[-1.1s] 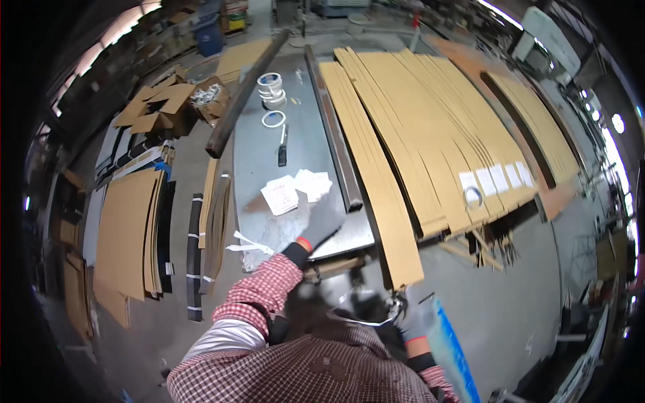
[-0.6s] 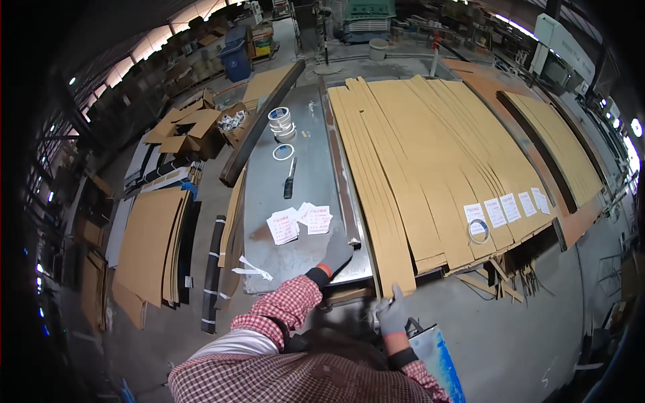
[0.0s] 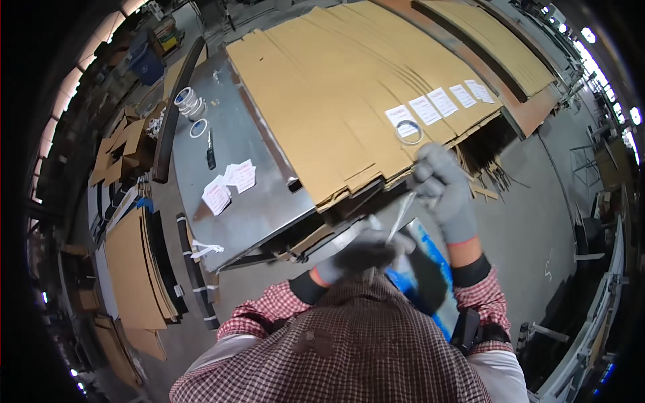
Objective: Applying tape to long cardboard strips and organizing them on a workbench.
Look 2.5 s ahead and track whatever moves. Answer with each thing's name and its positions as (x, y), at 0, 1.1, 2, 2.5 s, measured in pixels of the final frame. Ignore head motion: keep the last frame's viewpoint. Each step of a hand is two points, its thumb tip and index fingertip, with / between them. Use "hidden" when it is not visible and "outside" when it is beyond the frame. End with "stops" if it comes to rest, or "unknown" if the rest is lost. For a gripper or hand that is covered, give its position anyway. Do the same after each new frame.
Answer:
thin tape roll: (408, 132) (408, 130) (247, 166) (247, 166)
white paper label with red print: (401, 120) (401, 120) (398, 131) (394, 139)
left hand: (392, 257)/(399, 253) (365, 250)/(366, 240) (350, 151)/(345, 145) (380, 152)/(373, 153)
right hand: (435, 152)/(426, 160) (409, 146)/(409, 139) (406, 138)/(405, 134) (396, 153)/(397, 147)

